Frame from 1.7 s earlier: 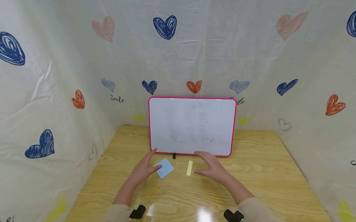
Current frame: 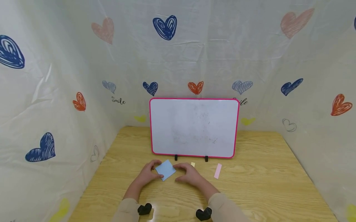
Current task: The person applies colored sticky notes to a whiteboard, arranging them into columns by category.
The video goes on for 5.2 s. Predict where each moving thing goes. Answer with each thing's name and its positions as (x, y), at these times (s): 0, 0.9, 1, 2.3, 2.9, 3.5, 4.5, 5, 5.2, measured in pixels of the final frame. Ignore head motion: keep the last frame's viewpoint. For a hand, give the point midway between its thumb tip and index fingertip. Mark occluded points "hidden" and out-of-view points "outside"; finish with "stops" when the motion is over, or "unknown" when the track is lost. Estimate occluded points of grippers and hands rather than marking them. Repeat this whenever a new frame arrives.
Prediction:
blue sticky note pad: (166, 170) (166, 173) (166, 173) (167, 178) (166, 178) (167, 177) stops
blue sticky note: hidden hidden hidden (166, 172) (166, 171) (166, 168) (167, 166) stops
right hand: (172, 175) (171, 177) (171, 177) (170, 178) (167, 176) (169, 171) (172, 168) stops

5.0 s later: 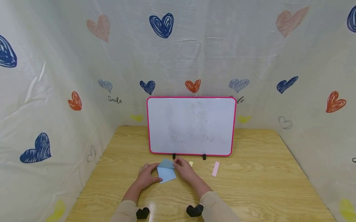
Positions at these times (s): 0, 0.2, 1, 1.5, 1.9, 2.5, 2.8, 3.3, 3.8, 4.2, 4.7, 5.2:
blue sticky note: (166, 164) (167, 163) (169, 162) (170, 161) (172, 160) (174, 159) (175, 158) (178, 155) (179, 151) (177, 149) (172, 141) (169, 134)
left hand: (159, 174) (159, 173) (159, 173) (160, 173) (160, 174) (161, 174) (161, 174) (161, 174) (160, 172) (161, 159) (164, 145) (163, 137)
right hand: (171, 165) (172, 165) (173, 162) (176, 160) (178, 160) (179, 160) (181, 160) (184, 156) (185, 154) (182, 151) (177, 145) (172, 140)

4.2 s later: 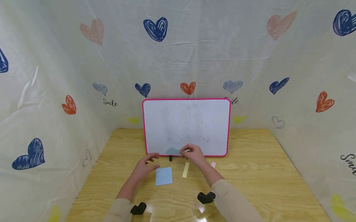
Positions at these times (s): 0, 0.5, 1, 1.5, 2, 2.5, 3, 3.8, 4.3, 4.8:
blue sticky note: (174, 151) (169, 143) (165, 136) (160, 126) (156, 117) (153, 112) stops
left hand: (157, 161) (161, 147) (159, 139) (152, 132) (141, 123) (137, 116) (141, 112) (148, 114) (147, 115) (145, 114)
right hand: (178, 153) (173, 147) (168, 142) (163, 133) (159, 123) (155, 117) (154, 117) (154, 118) (153, 119) (150, 119)

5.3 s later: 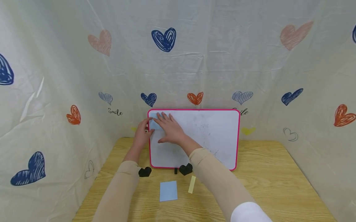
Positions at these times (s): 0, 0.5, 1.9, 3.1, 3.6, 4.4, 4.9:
left hand: (150, 124) (150, 125) (151, 134) (156, 162) (159, 174) (161, 188) (163, 192)
right hand: (153, 131) (156, 131) (165, 137) (170, 171) (170, 182) (168, 193) (169, 192)

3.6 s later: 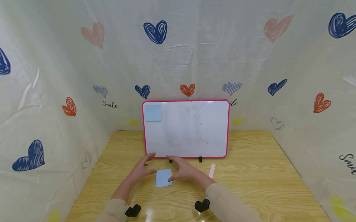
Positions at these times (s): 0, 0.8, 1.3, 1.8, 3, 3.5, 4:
left hand: (154, 163) (156, 176) (158, 179) stops
right hand: (165, 170) (163, 180) (163, 180) (163, 181) (164, 180) (168, 179) (169, 176)

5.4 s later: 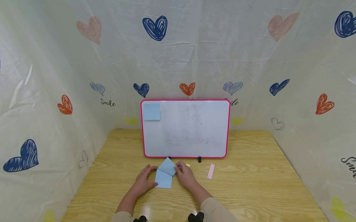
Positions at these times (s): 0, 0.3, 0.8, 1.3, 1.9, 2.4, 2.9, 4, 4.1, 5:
blue sticky note: (167, 167) (167, 167) (168, 165) (170, 164) (172, 163) (174, 162) (175, 161) (170, 161) (169, 161) (164, 148)
right hand: (173, 169) (174, 169) (174, 168) (175, 166) (178, 165) (180, 164) (180, 163) (175, 166) (174, 166) (168, 152)

